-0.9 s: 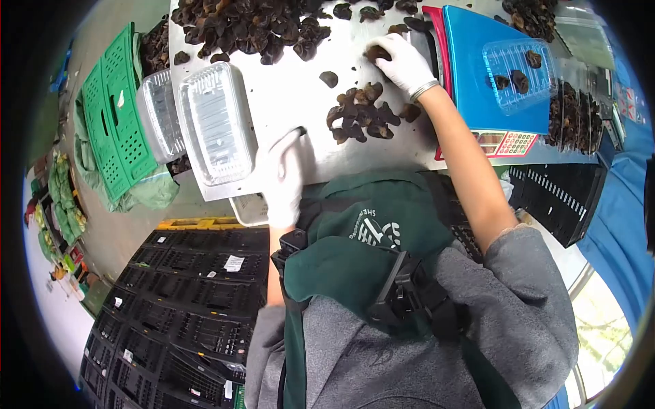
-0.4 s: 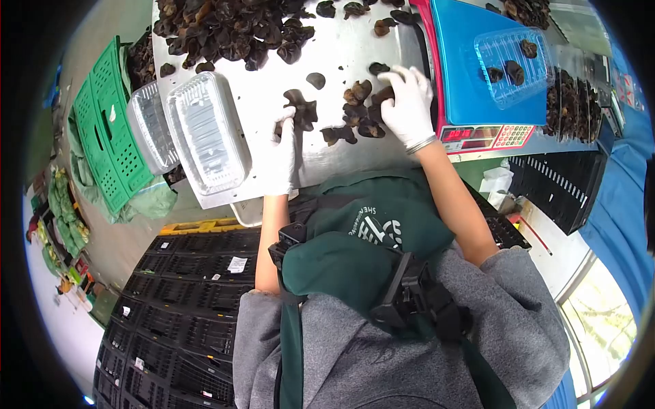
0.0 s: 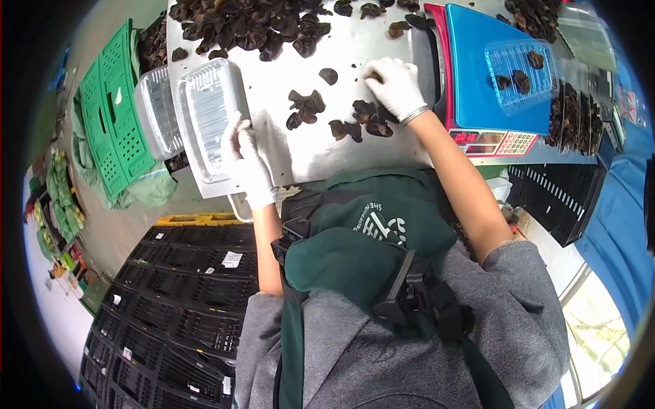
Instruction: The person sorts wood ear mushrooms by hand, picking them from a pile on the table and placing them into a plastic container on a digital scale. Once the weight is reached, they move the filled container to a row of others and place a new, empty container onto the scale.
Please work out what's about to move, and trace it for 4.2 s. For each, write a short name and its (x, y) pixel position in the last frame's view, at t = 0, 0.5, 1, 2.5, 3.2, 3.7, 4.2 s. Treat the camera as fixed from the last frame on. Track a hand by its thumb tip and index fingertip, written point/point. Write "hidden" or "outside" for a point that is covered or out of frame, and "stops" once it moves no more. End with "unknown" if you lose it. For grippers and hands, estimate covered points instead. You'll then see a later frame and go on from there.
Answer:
handful of dark wood ear mushrooms: (366, 119) (366, 119) (363, 119) (525, 73) stops
small dark wood ear mushroom: (375, 76) (389, 75) (389, 75) hidden hidden hidden hidden
bunch of dark wood ear mushrooms: hidden hidden hidden hidden hidden (359, 21) (349, 101)
left hand: (242, 131)/(236, 117) (234, 128)/(227, 109) (349, 138)/(346, 94) (317, 140)/(319, 123) (396, 131)/(404, 98) (327, 90)/(328, 67) (321, 100)/(323, 73)
right hand: (369, 79)/(369, 77) (320, 154)/(312, 127) (377, 144)/(369, 99) (332, 88)/(320, 79) (540, 83)/(542, 73) (345, 30)/(343, 2) (353, 112)/(350, 84)

